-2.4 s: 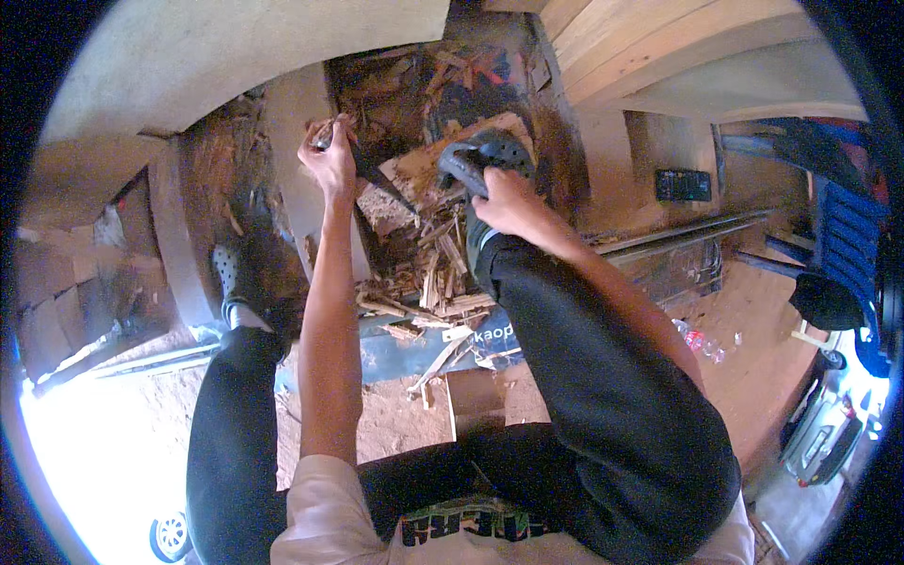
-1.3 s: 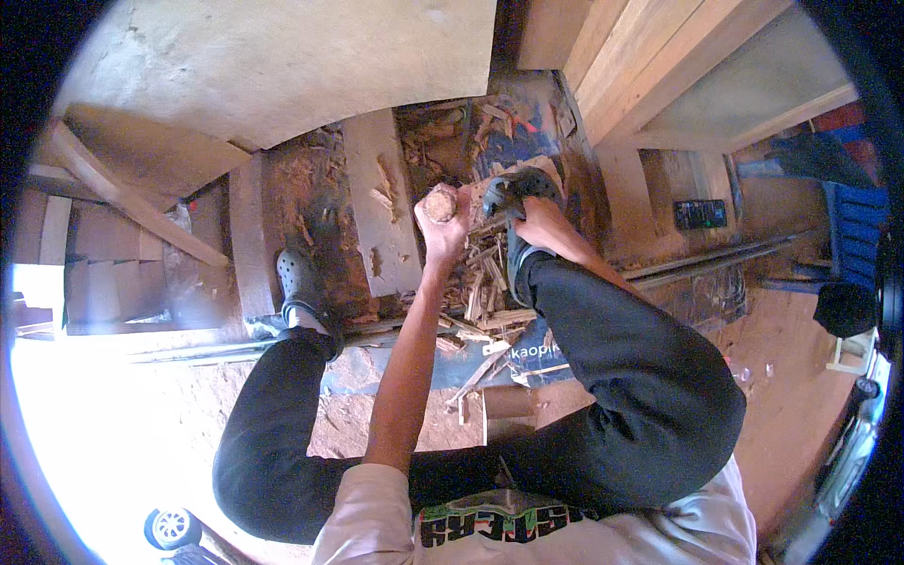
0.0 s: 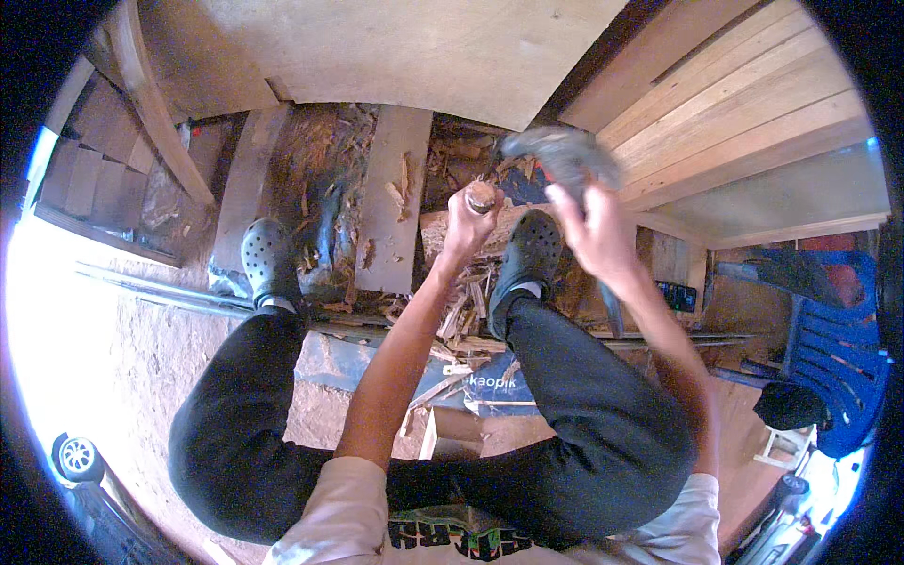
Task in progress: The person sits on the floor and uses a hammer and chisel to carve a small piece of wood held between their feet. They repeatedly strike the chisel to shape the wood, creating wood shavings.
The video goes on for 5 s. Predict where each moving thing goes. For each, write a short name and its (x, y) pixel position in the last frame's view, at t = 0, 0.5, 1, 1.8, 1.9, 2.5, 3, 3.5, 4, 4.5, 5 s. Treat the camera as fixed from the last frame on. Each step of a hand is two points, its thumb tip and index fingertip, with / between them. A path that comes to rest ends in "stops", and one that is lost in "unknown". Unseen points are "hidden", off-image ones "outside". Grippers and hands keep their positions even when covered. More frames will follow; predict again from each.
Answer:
claw hammer: (585, 212) (576, 205) (610, 158) (579, 234) (596, 215) (559, 268) (558, 272) (658, 230) (621, 232) (622, 223) (615, 241)
wooden-handled chisel: (479, 205) (477, 205) (486, 208) (481, 223) (476, 217) (425, 193) (446, 218) (482, 225) (504, 229) stops
left hand: (501, 193)/(492, 202) (502, 195)/(491, 205) (507, 201)/(500, 205) (495, 221)/(494, 217) (495, 218)/(490, 222) (433, 162)/(425, 175) (468, 191)/(462, 214) (503, 217)/(494, 216) (519, 235)/(516, 226) stops
right hand: (549, 192)/(558, 191) (545, 168)/(553, 176) (586, 126)/(587, 163) (535, 204)/(541, 197) (559, 184)/(567, 191) (545, 274)/(549, 280) (547, 281)/(551, 284) (650, 216)/(634, 218) (599, 219)/(604, 209) (603, 217)/(601, 220) (596, 237)/(601, 227)

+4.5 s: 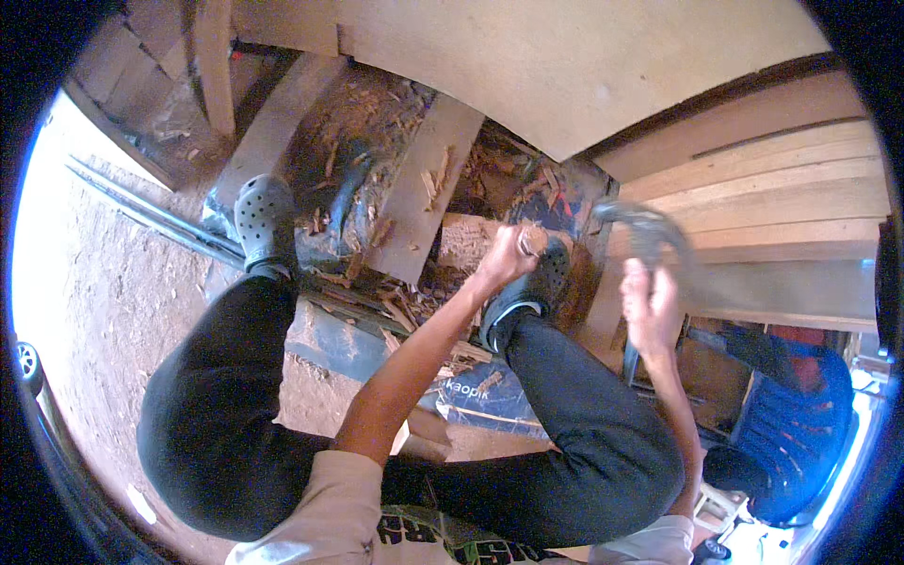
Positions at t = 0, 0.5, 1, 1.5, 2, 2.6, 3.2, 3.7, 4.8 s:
claw hammer: (643, 275) (634, 290) (611, 291) (577, 281) (532, 266) (533, 259) (531, 260) (534, 258) (571, 291)
wooden-handled chisel: (525, 246) (525, 247) (525, 246) (513, 235) (509, 204) (477, 221) (451, 266) (445, 247) (418, 255)
left hand: (537, 253)/(535, 246) (536, 259)/(531, 252) (533, 251)/(538, 245) (537, 244)/(536, 241) (530, 204)/(521, 205) (500, 198)/(488, 206) (450, 231)/(445, 245) (464, 221)/(456, 237) (434, 228)/(432, 247)
right hand: (630, 266)/(623, 267) (620, 282)/(623, 274) (592, 278)/(597, 271) (563, 274)/(567, 265) (525, 263)/(535, 278) (524, 258)/(530, 278) (525, 256)/(531, 274) (525, 257)/(533, 272) (563, 281)/(575, 275)

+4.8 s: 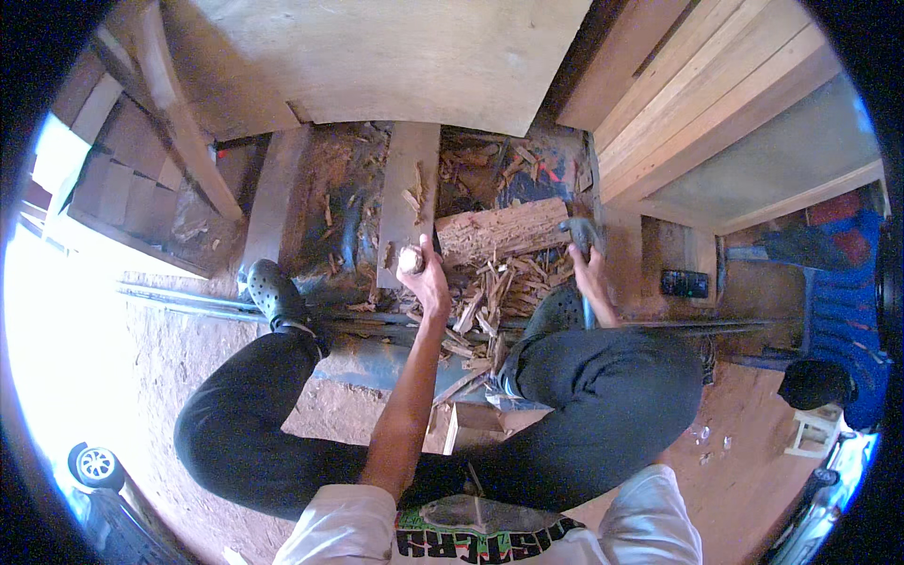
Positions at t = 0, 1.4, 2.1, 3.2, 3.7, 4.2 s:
claw hammer: (583, 251) (584, 275) (584, 274) (533, 304) (573, 327) (527, 314)
wooden-handled chisel: (418, 263) (449, 244) (446, 260) (381, 261) (389, 264) (354, 261)
rough wood block: (501, 232) (511, 248) stops
left hand: (424, 235)/(429, 252) (466, 214)/(458, 231) (465, 241)/(460, 253) (359, 227)/(361, 242) (372, 230)/(367, 241) (326, 232)/(329, 247)
right hand: (570, 243)/(582, 235) (572, 269)/(581, 272) (571, 274)/(579, 271) (522, 321)/(527, 299) (537, 363)/(537, 342) (512, 321)/(512, 300)

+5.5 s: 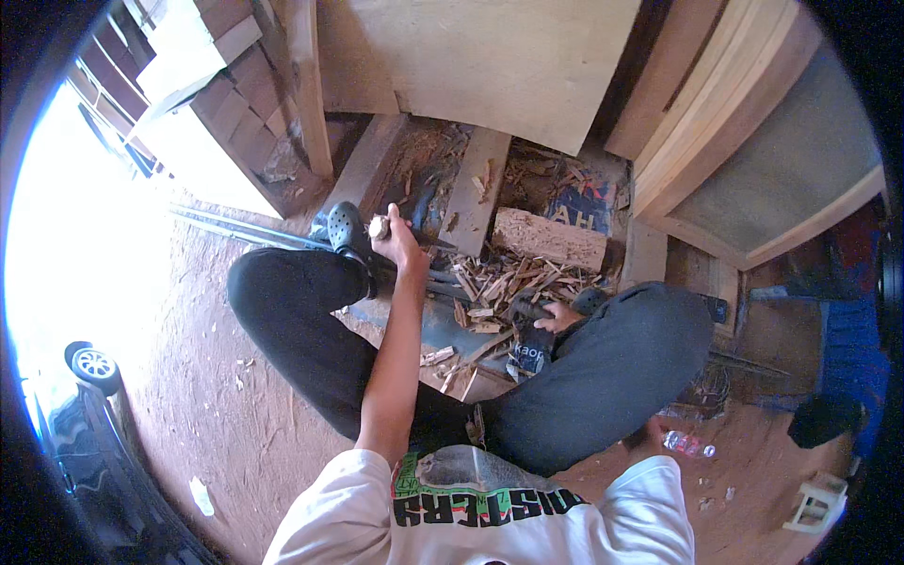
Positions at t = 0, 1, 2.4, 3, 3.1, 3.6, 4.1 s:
claw hammer: (548, 314) (587, 299) (583, 313) stops
wooden-handled chisel: (404, 234) (436, 253) (499, 187) (493, 219) (493, 220) stops
left hand: (391, 205)/(393, 217) (431, 228)/(433, 238) (498, 193)/(514, 184) (472, 234)/(503, 226) (471, 236)/(504, 227) (465, 249)/(493, 245) (477, 246)/(508, 239)
right hand: (535, 326)/(537, 321) (579, 310)/(578, 303) (576, 319)/(574, 311) stops

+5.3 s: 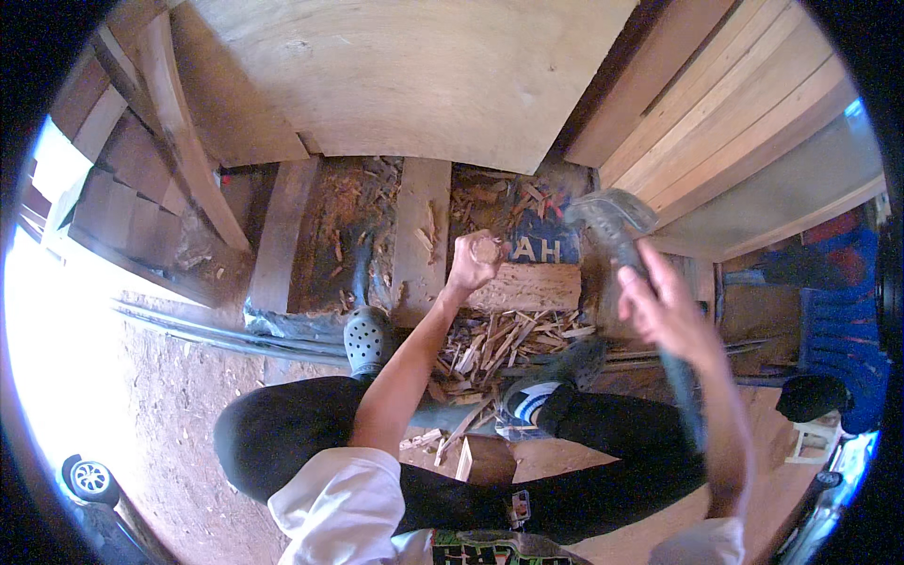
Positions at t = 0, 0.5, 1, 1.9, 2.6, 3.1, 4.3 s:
claw hammer: (643, 282) (583, 290) (570, 299) (539, 316) (539, 316) (530, 326) (574, 343)
wooden-handled chisel: (483, 256) (492, 250) (491, 251) (504, 253) (509, 260) (494, 272) (508, 285)
left hand: (504, 250)/(491, 253) (505, 249)/(497, 248) (503, 249)/(495, 250) (513, 261)/(509, 245) (516, 265)/(512, 251) (504, 272)/(504, 260) (529, 277)/(519, 275)
right hand: (619, 281)/(624, 270) (572, 281)/(568, 276) (569, 285)/(558, 302) (541, 295)/(536, 305) (540, 295)/(532, 311) (533, 294)/(526, 313) (593, 326)/(568, 340)

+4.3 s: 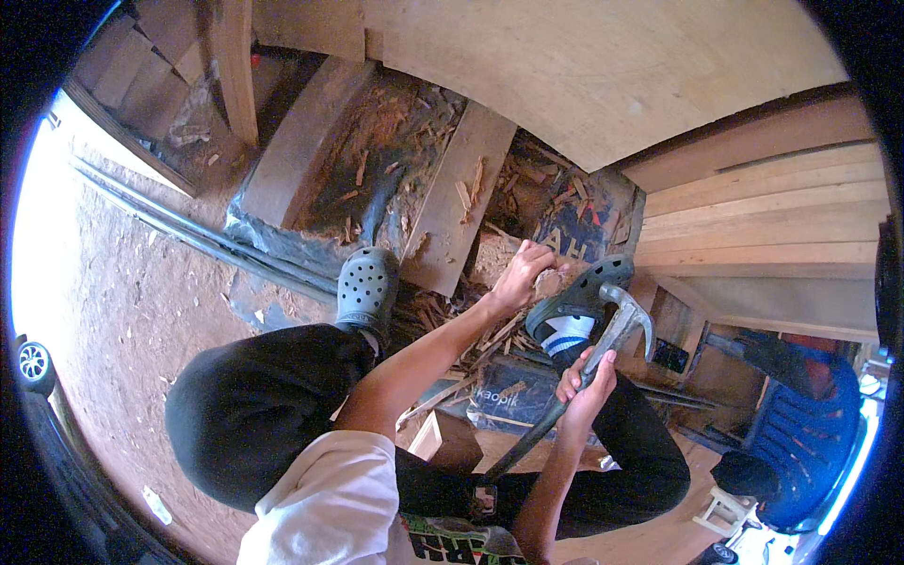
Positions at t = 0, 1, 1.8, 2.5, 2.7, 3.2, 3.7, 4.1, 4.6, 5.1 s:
claw hammer: (593, 362) (687, 373) (604, 355) (568, 349) (575, 355) (588, 368) (579, 364) (579, 362) (674, 383) (559, 351)
wooden-handled chisel: (540, 277) (558, 257) (551, 254) (531, 262) (536, 256) (555, 284) (557, 283) (556, 271) (557, 255) (531, 241)
left hand: (565, 278)/(554, 271) (571, 255)/(563, 243) (567, 242)/(555, 246) (548, 256)/(538, 250) (554, 252)/(546, 248) (577, 276)/(567, 276) (579, 275)/(568, 273) (574, 256)/(561, 257) (577, 238)/(560, 244) (546, 231)/(536, 231)
right hand: (619, 352)/(588, 356) (698, 366)/(669, 363) (615, 338)/(596, 351) (571, 332)/(558, 347) (585, 343)/(567, 353) (603, 359)/(580, 363) (591, 353)/(571, 361) (592, 351)/(572, 359) (676, 379)/(647, 369) (566, 335)/(552, 347)

